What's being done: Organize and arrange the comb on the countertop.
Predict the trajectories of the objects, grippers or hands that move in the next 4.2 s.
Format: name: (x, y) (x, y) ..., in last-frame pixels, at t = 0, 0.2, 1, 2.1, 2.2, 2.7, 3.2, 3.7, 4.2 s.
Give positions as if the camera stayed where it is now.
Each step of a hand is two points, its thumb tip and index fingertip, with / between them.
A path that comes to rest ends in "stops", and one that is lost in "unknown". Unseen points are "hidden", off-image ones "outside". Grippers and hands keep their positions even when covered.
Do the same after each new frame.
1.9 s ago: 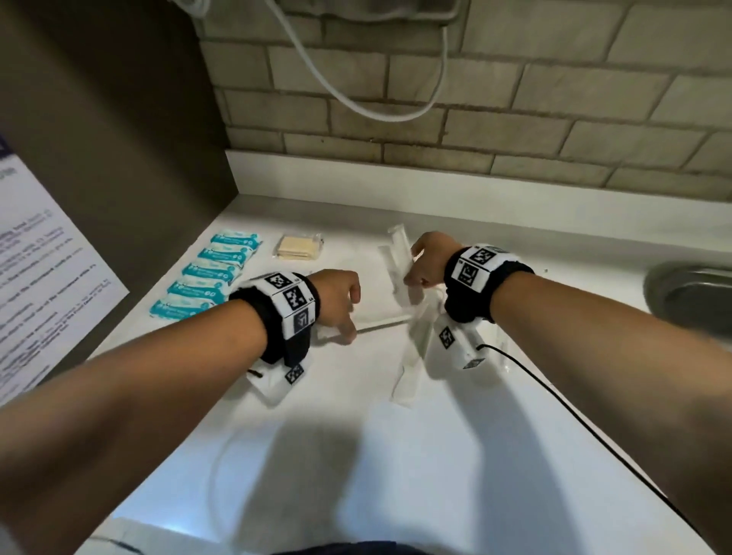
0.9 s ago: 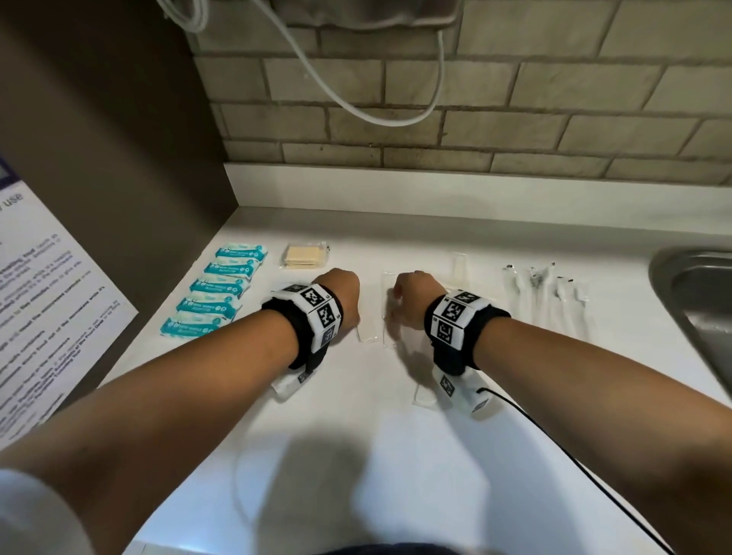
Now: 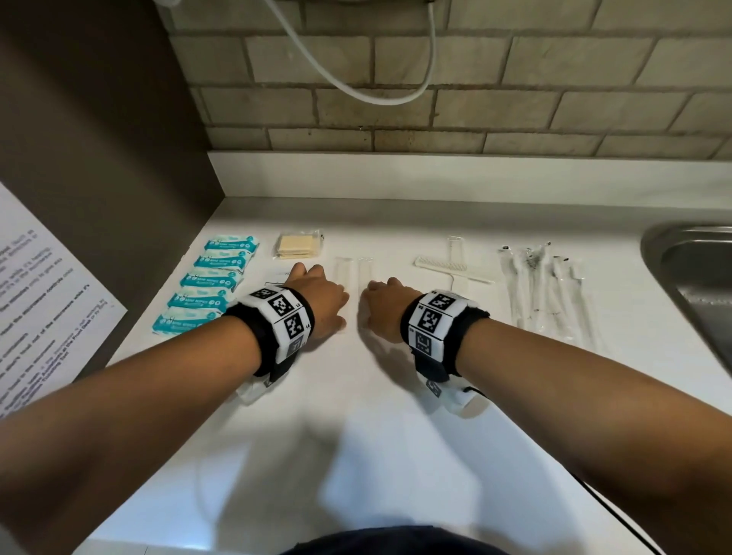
comb in clear wrapper: (364, 291) (362, 290) (362, 290) (382, 270) stops
comb in clear wrapper: hidden hidden hidden (437, 334) (432, 319) (428, 289) (424, 261) (419, 266) (400, 290)
comb in clear wrapper: (454, 271) (454, 271) (454, 271) (449, 269) (451, 267) (483, 247) (457, 286) (430, 293) (416, 289)
left hand: (346, 319)/(330, 314) (344, 318)/(328, 314) (346, 319)/(329, 313) (447, 341)/(440, 314) (438, 324)/(427, 305) (460, 293)/(467, 278) (448, 325)/(437, 321) (430, 312)/(423, 306) (402, 326)/(396, 311)
right hand: (370, 315)/(371, 306) (369, 313)/(370, 305) (366, 313)/(368, 304) (461, 277)/(462, 272) (462, 276)/(464, 270) (488, 258)/(491, 232) (473, 309)/(468, 281) (456, 310)/(451, 285) (426, 317)/(419, 303)

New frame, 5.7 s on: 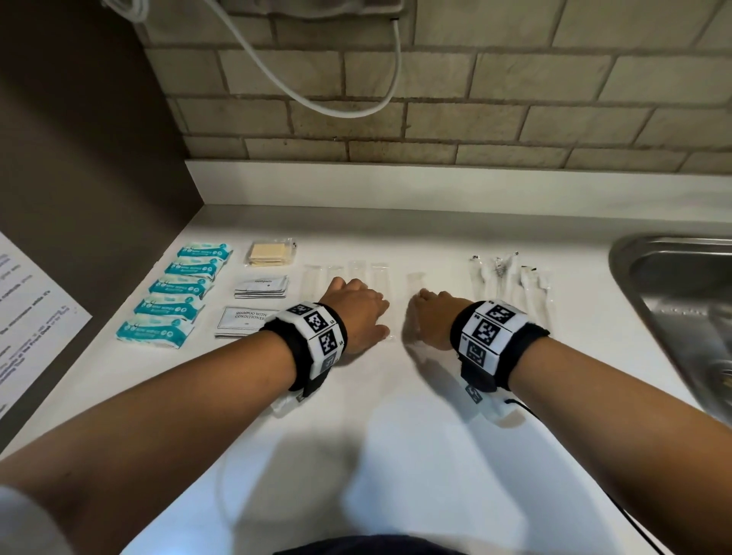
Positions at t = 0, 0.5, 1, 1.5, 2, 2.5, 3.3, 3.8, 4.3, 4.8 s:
wrapped white toothbrush: (478, 280) (478, 280) (478, 280) (481, 293) (484, 305) (447, 308) (442, 309) (434, 308) (441, 276) (441, 276)
wrapped white toothbrush: (499, 281) (499, 281) (499, 281) (503, 288) (508, 294) (492, 290) (477, 307) (470, 310) (481, 272) (481, 272)
wrapped white toothbrush: (510, 279) (510, 279) (510, 279) (510, 279) (510, 279) (510, 279) (510, 279) (510, 279) (510, 279) (525, 311)
wrapped white toothbrush: (527, 293) (527, 293) (527, 293) (527, 293) (527, 293) (527, 293) (527, 293) (527, 293) (527, 293) (531, 308)
left hand: (391, 325)/(381, 314) (391, 330)/(379, 321) (391, 330)/(382, 314) (424, 296)/(422, 286) (495, 301)/(467, 303) (452, 305)/(440, 312) (456, 327)/(448, 294) (445, 328)/(437, 295) (451, 309)/(455, 291) (534, 297)/(516, 305)
right hand: (416, 329)/(417, 298) (408, 324)/(408, 296) (410, 327)/(409, 295) (458, 289)/(463, 279) (504, 317)/(523, 320) (498, 303)/(513, 305) (484, 319)/(481, 322) (478, 327)/(465, 320) (491, 309)/(481, 301) (544, 324)/(527, 299)

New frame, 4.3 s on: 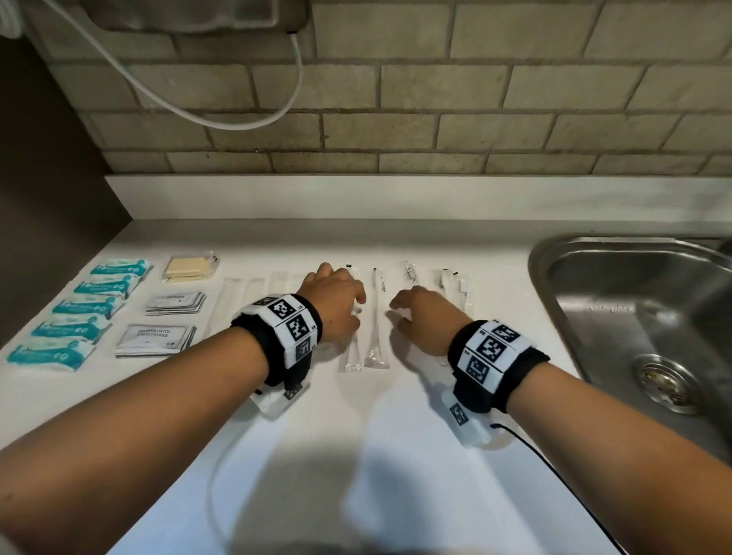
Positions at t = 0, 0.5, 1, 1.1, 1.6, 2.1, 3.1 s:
wrapped white toothbrush: (412, 276) (431, 316) (429, 324) (427, 325) (425, 327) (416, 323) (413, 320)
wrapped white toothbrush: (447, 287) (448, 312) (440, 327) (439, 327) (441, 328) (433, 324) (433, 321)
left hand: (356, 317)/(364, 299) (443, 301)/(429, 310) (426, 323)/(426, 319) (425, 323)/(416, 324) (431, 339)/(432, 304) (424, 343)/(405, 324) (422, 335)/(410, 310)
right hand: (397, 315)/(392, 307) (452, 328)/(439, 303) (455, 335)/(443, 317) (455, 335)/(444, 321) (454, 337)/(445, 329) (452, 332)/(438, 320) (448, 326)/(434, 294)

